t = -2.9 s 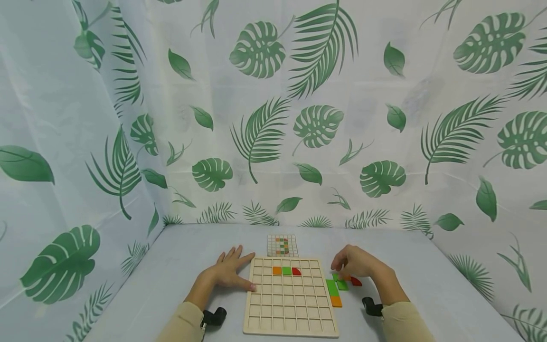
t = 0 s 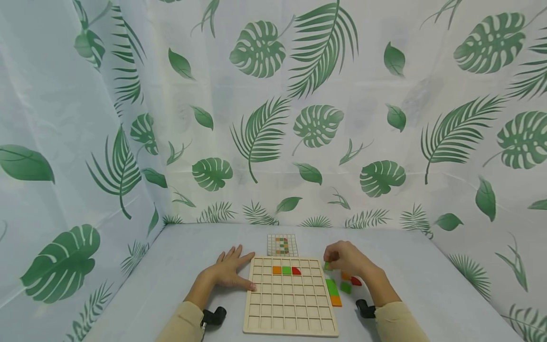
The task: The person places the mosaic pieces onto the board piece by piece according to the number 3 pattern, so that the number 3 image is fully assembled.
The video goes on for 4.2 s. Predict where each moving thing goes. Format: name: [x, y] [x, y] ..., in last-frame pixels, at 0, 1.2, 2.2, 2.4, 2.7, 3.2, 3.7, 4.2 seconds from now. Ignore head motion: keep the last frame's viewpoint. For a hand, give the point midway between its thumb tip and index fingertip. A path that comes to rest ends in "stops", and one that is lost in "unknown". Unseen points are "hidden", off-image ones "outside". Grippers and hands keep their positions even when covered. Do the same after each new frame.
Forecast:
green square tile: [327, 266] [309, 263] [301, 269] [299, 272] [299, 276] [297, 280] stops
right hand: [335, 265] [317, 259] [308, 265] [307, 269] [306, 273] [305, 276] stops

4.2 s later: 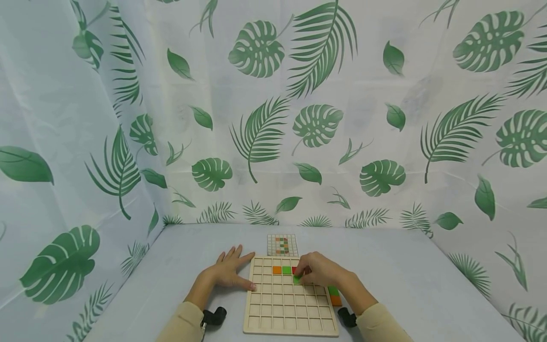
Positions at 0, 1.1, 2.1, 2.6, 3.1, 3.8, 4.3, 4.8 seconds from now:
orange square tile: hidden [346, 275] [346, 275] [344, 274] [337, 271] [325, 265] [317, 265] [310, 267]
right hand: [305, 279] [325, 256] [350, 268] [353, 274] [347, 269] [333, 263] [324, 262] [318, 265]

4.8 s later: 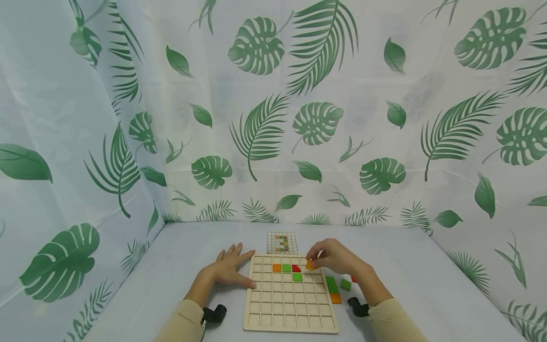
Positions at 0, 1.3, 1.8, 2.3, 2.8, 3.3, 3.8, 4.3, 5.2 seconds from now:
orange square tile: [310, 265] [298, 282] [298, 286] stops
right hand: [318, 263] [307, 278] [306, 283] [307, 284] [307, 286] [308, 281] [322, 267] [333, 268] [349, 279]

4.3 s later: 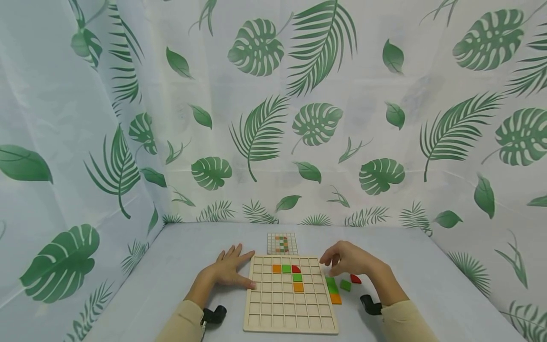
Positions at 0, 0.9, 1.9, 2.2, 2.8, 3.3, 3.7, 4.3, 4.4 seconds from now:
green square tile: [345, 285] [345, 285] [343, 282] [341, 279] [336, 274] [323, 261] [314, 257] [306, 260] [305, 262]
right hand: [333, 269] [349, 280] [351, 281] [349, 279] [345, 271] [331, 259] [322, 256] [314, 258] [312, 259]

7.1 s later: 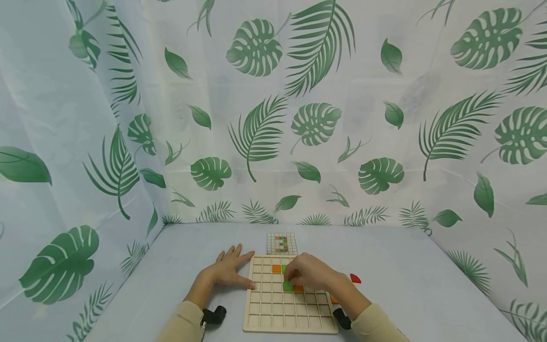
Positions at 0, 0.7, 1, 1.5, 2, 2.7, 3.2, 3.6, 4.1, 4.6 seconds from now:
right hand: [296, 282] [296, 286] [296, 287] [295, 287] [294, 286] [308, 265] [318, 263] [323, 265] [331, 272] [335, 277]

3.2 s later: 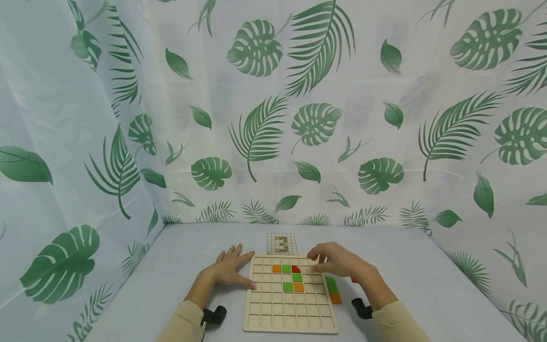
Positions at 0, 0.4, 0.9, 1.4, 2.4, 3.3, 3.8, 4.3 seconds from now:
green square tile: [331, 281] [331, 281] [331, 281] [330, 281] [329, 279] [326, 272] [321, 271] [315, 271]
right hand: [318, 264] [323, 265] [331, 272] [335, 277] [338, 280] [332, 271] [326, 270] [321, 268]

